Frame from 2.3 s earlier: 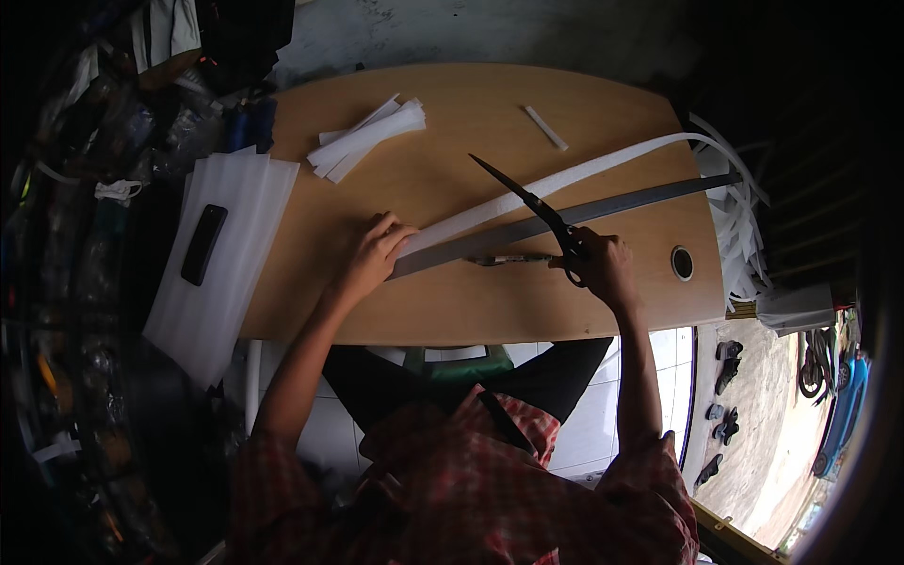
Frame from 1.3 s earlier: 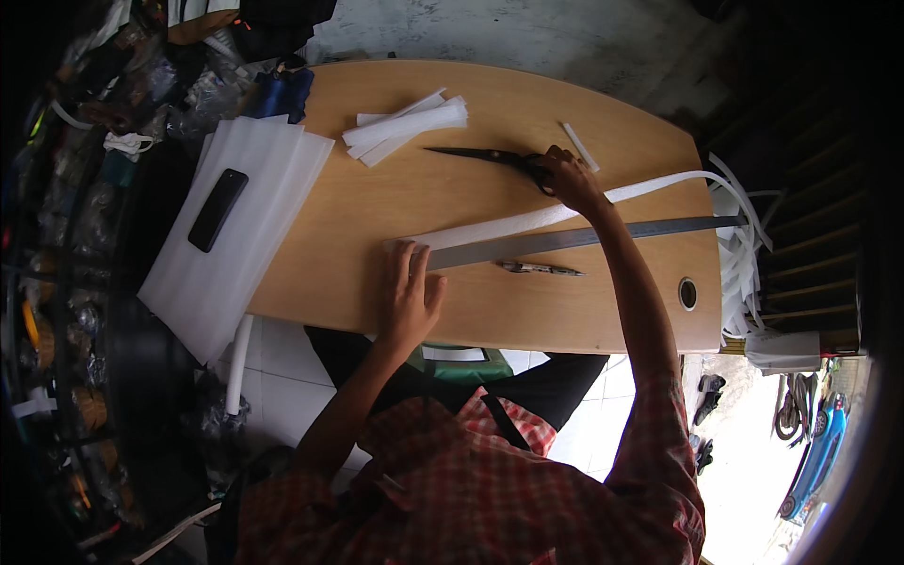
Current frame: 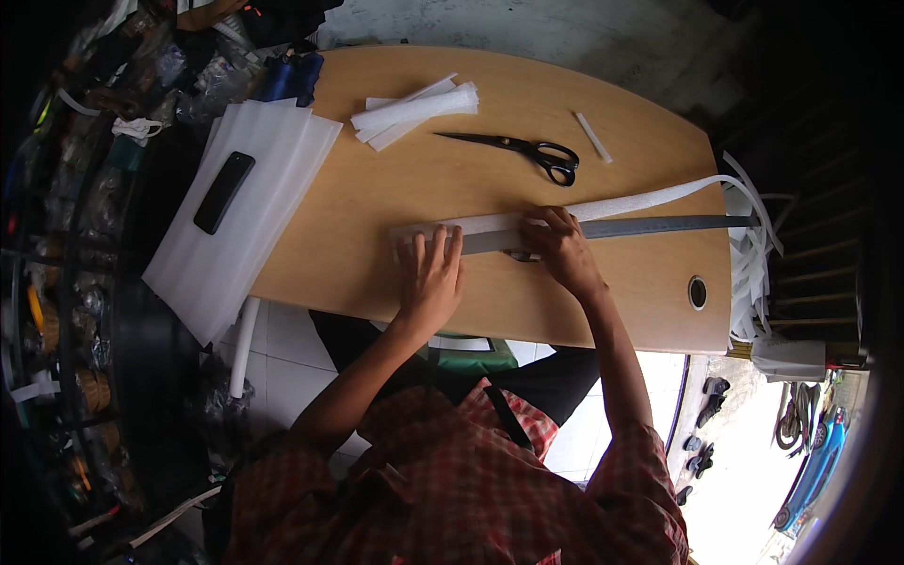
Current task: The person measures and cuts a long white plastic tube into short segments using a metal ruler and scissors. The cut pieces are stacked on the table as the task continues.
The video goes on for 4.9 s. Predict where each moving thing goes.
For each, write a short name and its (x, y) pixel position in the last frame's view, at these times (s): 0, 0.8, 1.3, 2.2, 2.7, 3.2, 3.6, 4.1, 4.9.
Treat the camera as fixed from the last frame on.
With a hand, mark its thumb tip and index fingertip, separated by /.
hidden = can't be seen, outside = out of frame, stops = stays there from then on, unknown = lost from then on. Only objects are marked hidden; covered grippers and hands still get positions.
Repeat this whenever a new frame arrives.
black scissors: (523, 147) (523, 147) (523, 147) (523, 147) (523, 147) (523, 147) (523, 147) (523, 147) (581, 155)
pen: (523, 256) (544, 265) (584, 220) (577, 228) (575, 229) (585, 230) (554, 266) (557, 250) (557, 250)
long white plastic strip: (586, 210) (598, 207) (606, 205) (597, 206) (598, 205) (605, 205) (597, 207) (614, 200) (633, 196)
left hand: (453, 266)/(455, 229) (499, 242)/(511, 221) (504, 240)/(514, 223) (502, 241)/(510, 226) (500, 241)/(510, 225) (501, 241)/(512, 225) (505, 239)/(512, 225) (501, 238)/(510, 223) (498, 219)/(501, 207)
right hand: (531, 240)/(523, 223) (560, 272)/(564, 261) (553, 191)/(543, 207) (539, 202)/(541, 220) (536, 202)/(539, 221) (548, 206)/(543, 226) (549, 277)/(560, 257) (555, 203)/(553, 193) (582, 199)/(595, 187)

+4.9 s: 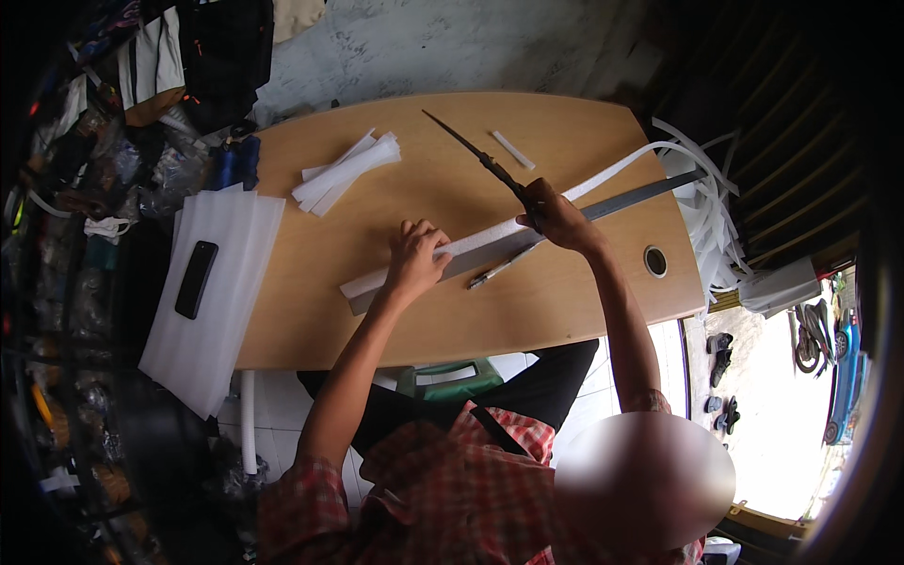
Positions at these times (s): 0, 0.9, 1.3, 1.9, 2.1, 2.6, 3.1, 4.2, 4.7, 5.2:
black scissors: (501, 174) (493, 312) (490, 311) (484, 314) (497, 287) (496, 287) (518, 226) (484, 172) stops
long white plastic strip: (568, 195) (573, 185) (569, 191) (556, 181) (556, 181) (556, 181) (567, 173) (513, 223) (523, 214) (520, 222)
short white plastic segment: hidden hidden hidden (430, 236) (386, 187) (352, 150) (342, 170) hidden hidden hidden
left hand: (445, 253)/(444, 241) (456, 238)/(447, 251) (452, 245)/(447, 250) (431, 239)/(429, 250) (391, 184)/(392, 186) (356, 141)/(355, 135) (443, 230)/(442, 222) (380, 278)/(391, 270) (361, 287)/(373, 279) (357, 292)/(375, 281)
right hand: (515, 214)/(527, 199) (523, 379)/(505, 357) (517, 375)/(502, 356) (492, 365)/(498, 355) (522, 344)/(510, 337) (522, 344)/(507, 336) (514, 272)/(541, 258) (523, 189)/(504, 170) (473, 239)/(463, 229) (470, 268)/(460, 257)

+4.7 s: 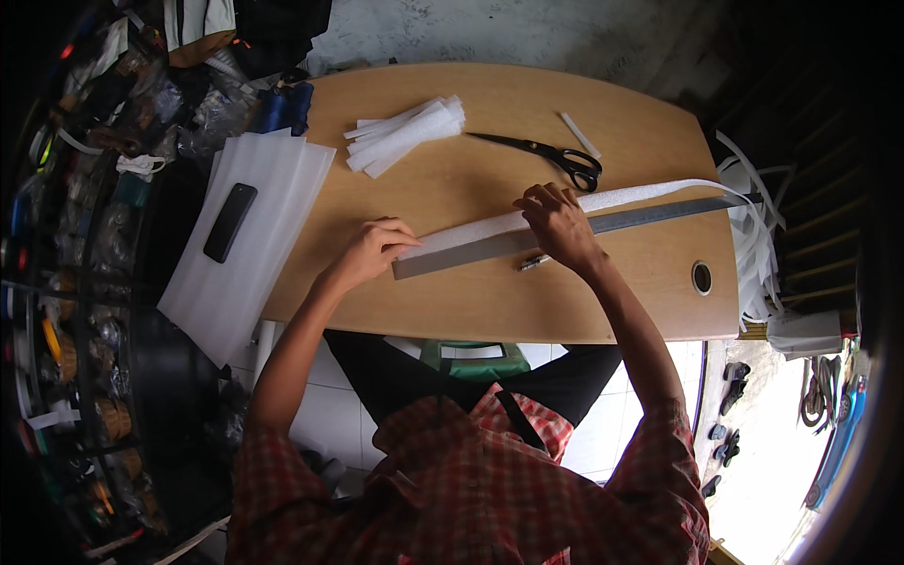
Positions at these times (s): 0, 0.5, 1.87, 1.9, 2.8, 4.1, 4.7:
pen: (538, 260) (538, 260) (575, 237) (575, 236) (572, 234) (591, 240) (541, 271)
left hand: (404, 251)/(418, 244) (399, 255)/(420, 247) (494, 251)/(505, 237) (494, 251)/(505, 237) (494, 249)/(502, 235) (496, 248)/(504, 235) (494, 223)/(493, 213)
right hand: (528, 219)/(519, 206) (520, 248)/(512, 234) (537, 213)/(538, 230) (537, 212)/(540, 230) (534, 213)/(539, 227) (556, 216)/(557, 223) (564, 265)/(551, 253)

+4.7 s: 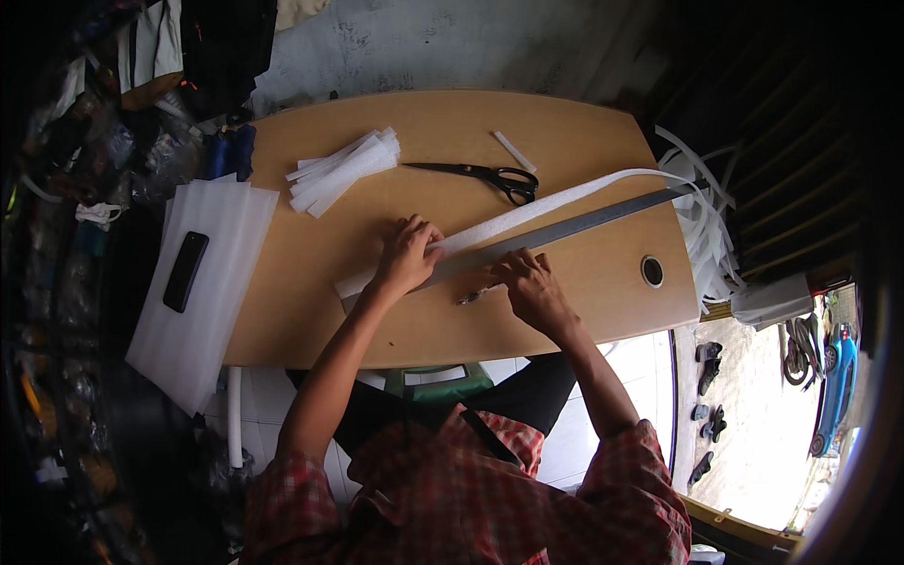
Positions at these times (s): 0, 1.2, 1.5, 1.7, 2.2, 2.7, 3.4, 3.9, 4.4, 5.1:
black scissors: (484, 174) (484, 174) (484, 174) (483, 173) (484, 173) (506, 166) (500, 306) (487, 300) (485, 301) (482, 291)
long white plastic strip: (533, 210) (548, 205) (559, 205) (524, 214) (524, 216) (518, 216) (564, 175) (581, 192) (578, 195) (566, 190)
left hand: (438, 248)/(436, 239) (438, 241)/(436, 235) (449, 243)/(441, 236) (442, 241)/(437, 235) (448, 243)/(445, 237) (448, 246)/(441, 241) (445, 212)/(438, 221) (455, 229)/(446, 237) (455, 233)/(448, 240) (357, 138)/(355, 132)
right hand: (511, 281)/(497, 271) outside (454, 195)/(441, 198) (507, 172)/(505, 163) (518, 192)/(514, 172) (529, 194)/(545, 173) (529, 367)/(517, 360) (509, 349)/(498, 346) (494, 347)/(495, 349) (500, 346)/(497, 344)

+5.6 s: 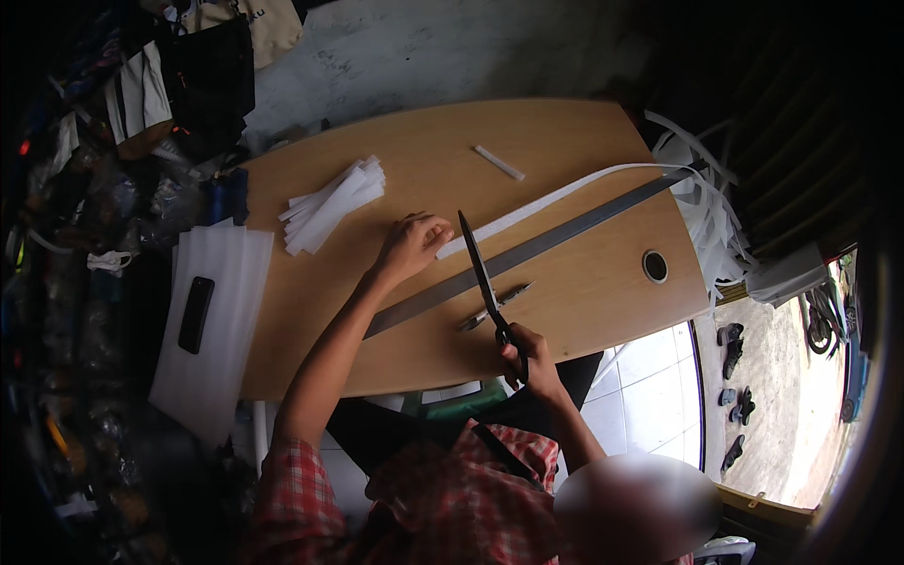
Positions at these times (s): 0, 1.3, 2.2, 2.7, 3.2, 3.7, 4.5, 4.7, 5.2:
black scissors: (492, 305) (483, 188) stops
pen: (499, 304) (499, 304) (499, 304) (499, 304) (484, 310) (536, 280) (489, 265) stops
long white plastic strip: (551, 198) (507, 236) (490, 248) (491, 246) (490, 246) (499, 242) (505, 239) stops
left hand: (448, 236)/(446, 231) (391, 296)/(397, 281) (359, 314)/(369, 300) (353, 317)/(367, 303) (417, 303)/(416, 290) (436, 296)/(441, 276) (434, 299)/(436, 284) stops
right hand: (501, 350)/(503, 352) (519, 205)/(501, 184) (452, 291)/(435, 279) (457, 303)/(425, 285) (524, 289)/(499, 287) (496, 275)/(505, 272) (455, 260)/(458, 262) stops

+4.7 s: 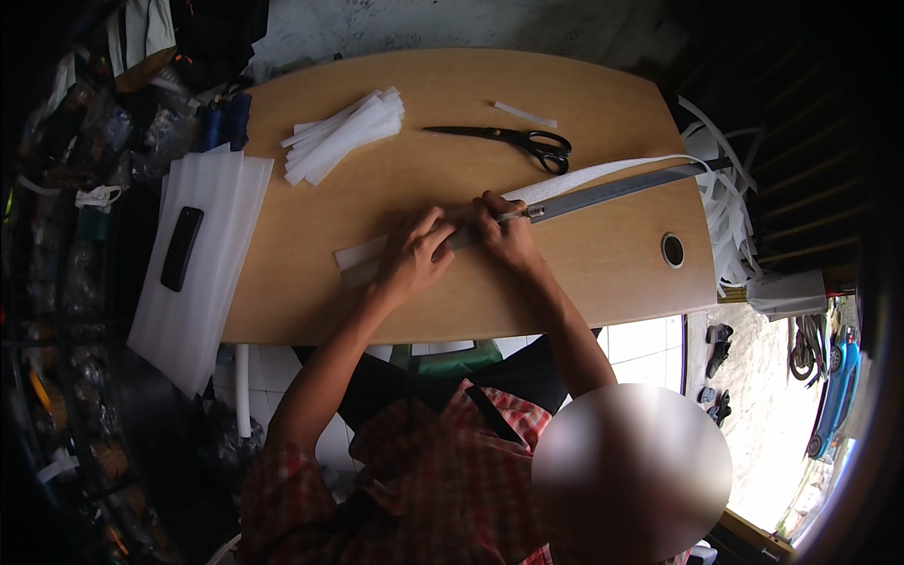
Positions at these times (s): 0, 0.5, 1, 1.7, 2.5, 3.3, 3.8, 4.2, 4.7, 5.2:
black scissors: (513, 136) (513, 136) (513, 136) (513, 136) (533, 139) (500, 293) (489, 292) (486, 293) (530, 264) (522, 205)
pen: (517, 215) (517, 217) (533, 228) (527, 270) stops
long white plastic strip: (533, 192) (534, 191) (540, 192) (523, 197) (520, 197) (577, 149) (578, 181) (579, 176) stops
short white plastic segment: hidden hidden hidden hidden hidden hidden hidden (429, 210) (345, 122) (320, 135)
left hand: (446, 246)/(448, 231) (446, 246)/(450, 231) (447, 240)/(455, 225) (439, 234)/(453, 212) (447, 231)/(448, 210) (445, 201)/(434, 214) (451, 217)/(439, 231) (439, 212)/(429, 228) (356, 103)/(352, 92) (458, 214)/(455, 205)
right hand: (476, 206)/(478, 212) (475, 207)/(479, 211) (488, 207)/(494, 207) (550, 187)/(546, 170) (549, 177)/(569, 169) (518, 353)/(513, 345) (503, 352)/(504, 344) (493, 347)/(502, 344) (555, 324)/(534, 312) (526, 259)/(552, 244)

